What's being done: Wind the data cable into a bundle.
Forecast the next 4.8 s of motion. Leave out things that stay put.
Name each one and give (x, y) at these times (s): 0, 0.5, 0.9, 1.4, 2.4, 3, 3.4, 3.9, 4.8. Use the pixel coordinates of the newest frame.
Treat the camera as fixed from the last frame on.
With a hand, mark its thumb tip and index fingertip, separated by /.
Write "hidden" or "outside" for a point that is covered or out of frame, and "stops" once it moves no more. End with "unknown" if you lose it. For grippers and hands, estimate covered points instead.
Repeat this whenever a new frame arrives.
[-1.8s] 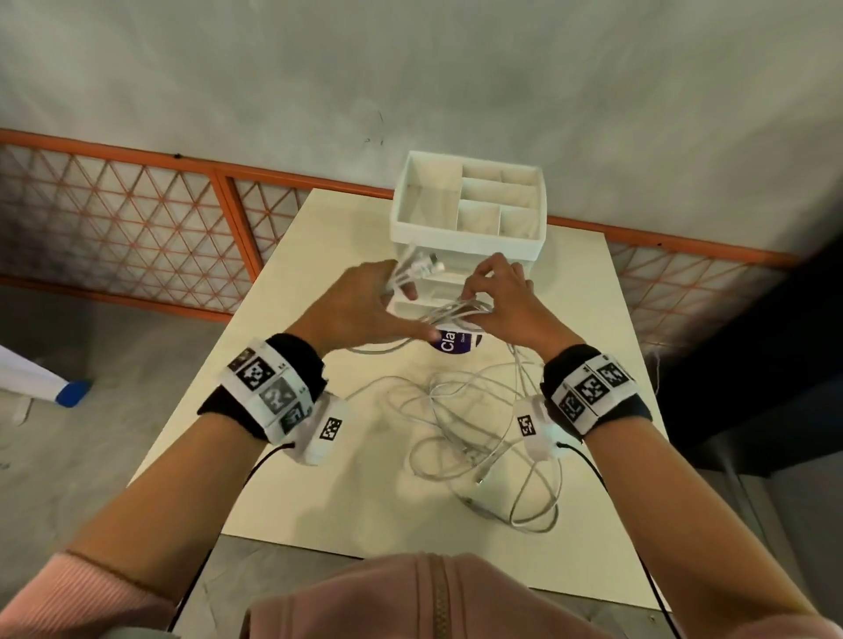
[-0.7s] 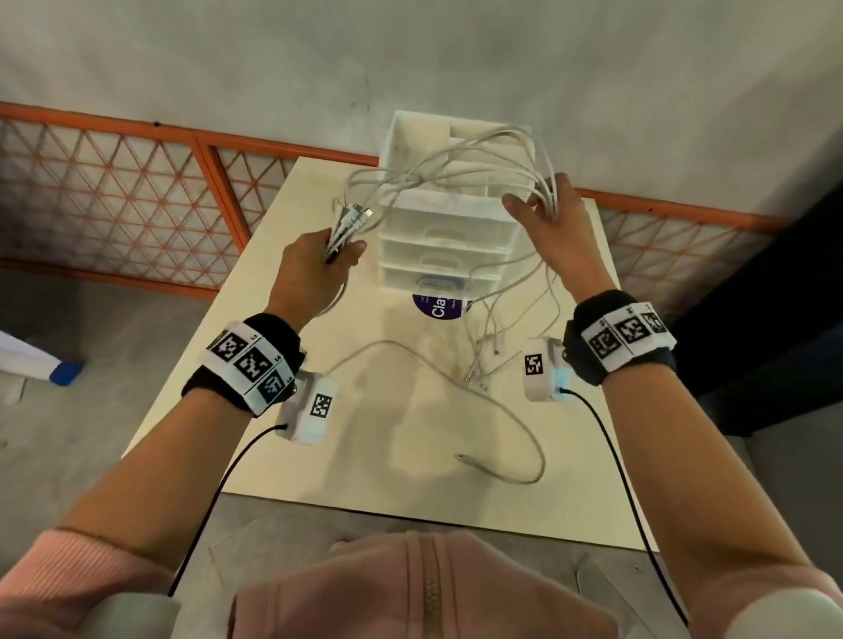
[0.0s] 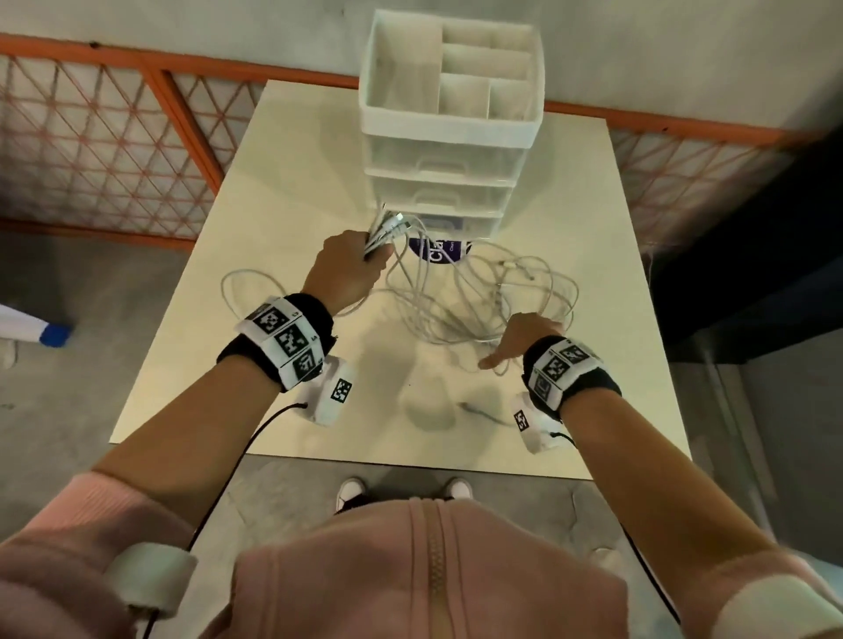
bunch of white data cables: (450, 292) (480, 289) (445, 287) (421, 280) (411, 277) (420, 281) (425, 280) (427, 276) (425, 244)
left hand: (388, 242)/(381, 266) (416, 229)/(406, 245) (448, 218)/(423, 220) (422, 207)/(409, 228) (401, 163)/(419, 181) (415, 178)/(426, 174) (423, 189)/(433, 154) (427, 189)/(436, 202) (380, 100)/(367, 138)
right hand: (481, 362)/(515, 341) (472, 408)/(468, 405) (444, 284)/(431, 272) (410, 179)/(421, 161) (405, 291)/(413, 273) (414, 123)/(401, 117) (430, 157)/(410, 155) (420, 132)/(410, 135) (439, 268)/(468, 283)

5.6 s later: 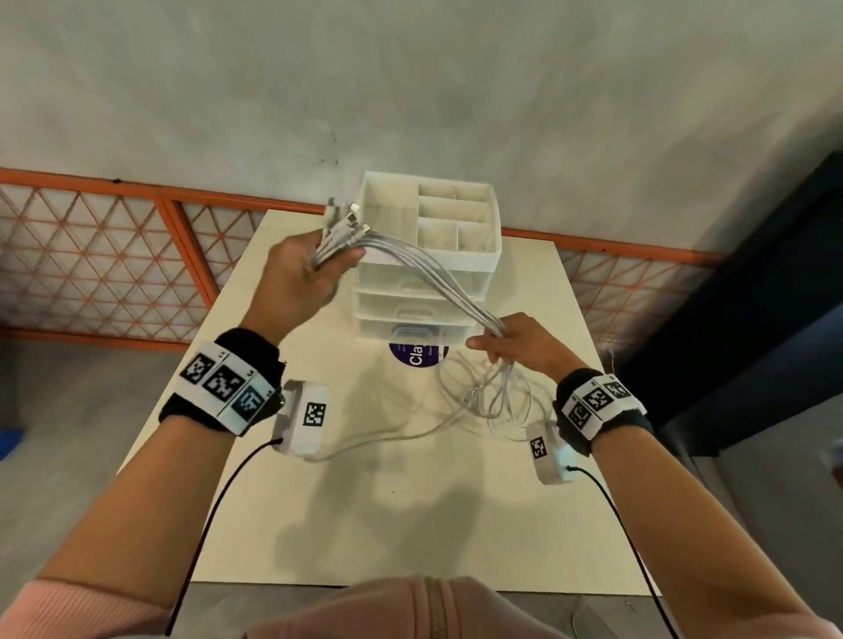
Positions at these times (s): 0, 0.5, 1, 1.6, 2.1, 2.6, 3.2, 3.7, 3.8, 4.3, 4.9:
bunch of white data cables: (454, 303) (411, 335) (418, 346) (430, 293) (425, 285) (381, 349) (416, 352) (421, 351) (421, 351) (415, 335) (415, 353)
left hand: (361, 251)/(357, 264) (356, 324)/(331, 306) (423, 326)/(418, 339) (358, 265)/(350, 273) (353, 286)/(340, 290) (404, 260)/(377, 292) (364, 308)/(371, 325) (402, 281)/(407, 330) (406, 282)/(407, 323) (398, 257)/(395, 287) (415, 280)/(414, 316)
right hand: (463, 343)/(488, 357) (482, 284)/(489, 312) (430, 288)/(439, 316) (471, 325)/(505, 336) (515, 302)/(536, 309) (392, 370)/(388, 327) (383, 287)/(420, 317) (412, 274)/(439, 293) (418, 265)/(445, 292) (424, 275)/(430, 320) (411, 283)/(412, 318)

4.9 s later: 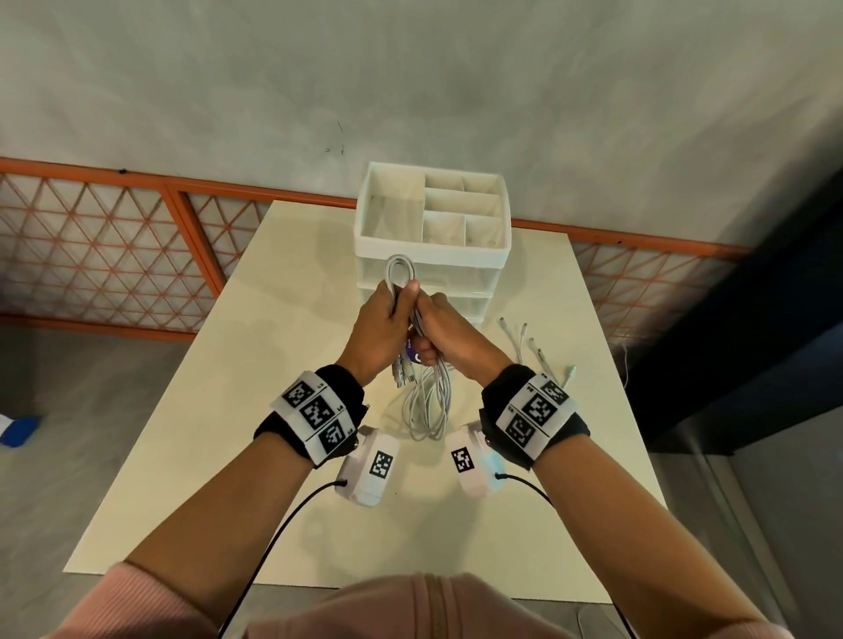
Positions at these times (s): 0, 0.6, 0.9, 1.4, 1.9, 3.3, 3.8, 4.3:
bunch of white data cables: (418, 356) (402, 350) (397, 331) (413, 309) (422, 321) (441, 306) (437, 305) (423, 293)
left hand: (417, 279)/(417, 317) (338, 239)/(352, 265) (375, 238)/(374, 277) (433, 259)/(426, 292) (438, 271)/(452, 302) (457, 296)/(440, 329) (463, 290)/(438, 327) (431, 257)/(429, 299)
right hand: (414, 282)/(414, 319) (394, 335)/(399, 387) (436, 322)/(426, 338) (423, 333)/(443, 298) (417, 339)/(435, 281) (494, 258)/(482, 301) (468, 249)/(464, 270) (474, 266)/(468, 226)

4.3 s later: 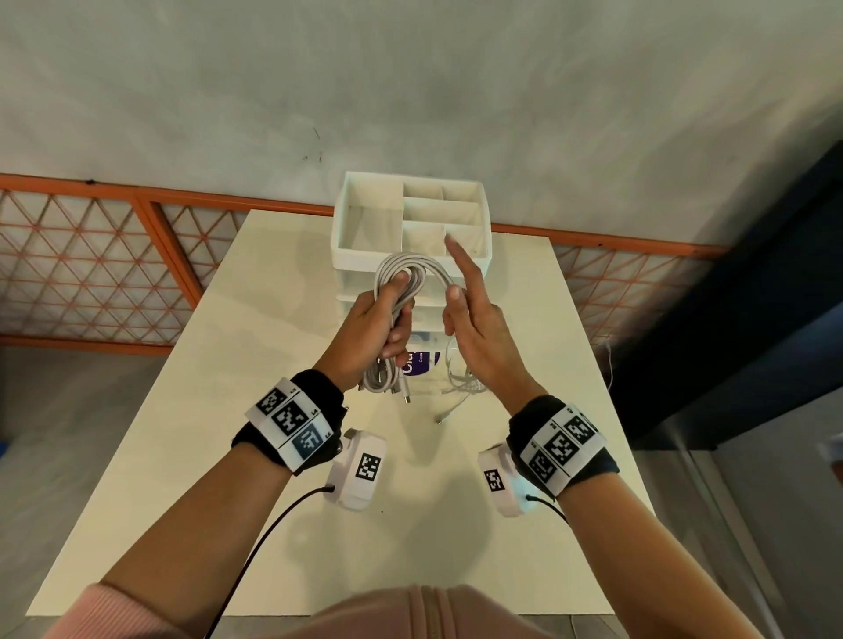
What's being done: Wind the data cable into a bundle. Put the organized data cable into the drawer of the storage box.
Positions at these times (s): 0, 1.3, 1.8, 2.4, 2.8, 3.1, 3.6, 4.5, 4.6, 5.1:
bunch of white data cables: (402, 310) (396, 320) (396, 342) (381, 322) (375, 313) (373, 322) (383, 324) (409, 327) (402, 326) (426, 351)
left hand: (409, 272)/(408, 315) (401, 267)/(416, 296) (379, 259)/(391, 286) (331, 244)/(345, 263) (322, 232)/(340, 253) (343, 238)/(355, 263) (386, 245)/(385, 277) (442, 287)/(434, 329) (435, 294)/(421, 330) (427, 293)/(452, 355)
right hand: (453, 280)/(445, 239) (414, 320)/(444, 268) (405, 324)/(382, 306) (417, 348)/(398, 309) (410, 339)/(392, 324) (404, 366)/(381, 348) (440, 332)/(439, 326) (426, 333)/(450, 275) (445, 326)/(467, 303) (429, 275)/(460, 311)

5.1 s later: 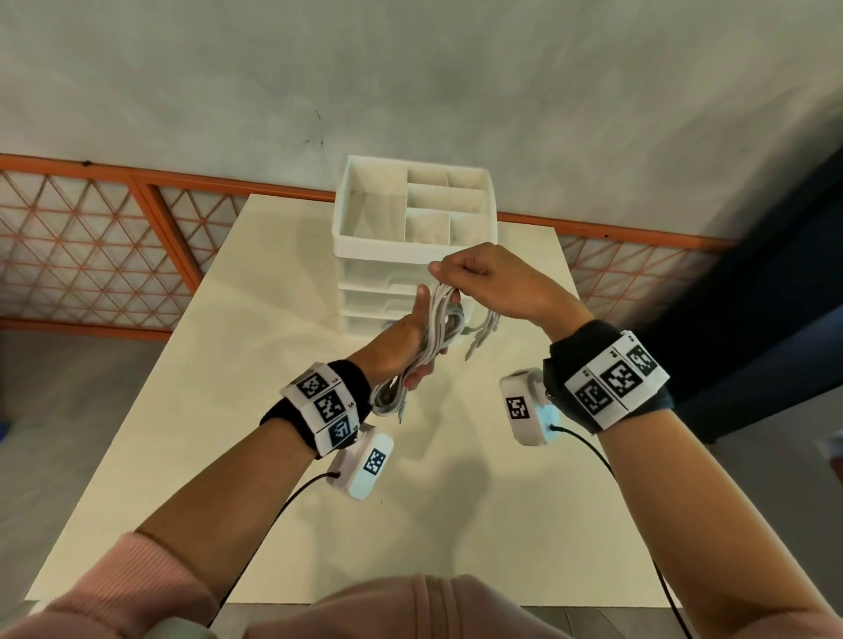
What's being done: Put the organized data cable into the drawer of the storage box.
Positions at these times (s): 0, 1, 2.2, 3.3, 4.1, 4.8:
bunch of white data cables: (428, 343) (425, 336) (426, 325) (450, 342) (484, 369) (442, 366)
left hand: (430, 283)/(455, 348) (440, 295)/(441, 334) (454, 289)/(453, 295) (490, 326)/(482, 315) (468, 275)/(476, 307) (410, 288)/(422, 318)
right hand: (433, 265)/(465, 303) (463, 284)/(460, 289) (457, 301)/(450, 280) (427, 384)/(423, 383) (458, 384)/(482, 401) (424, 371)/(425, 389)

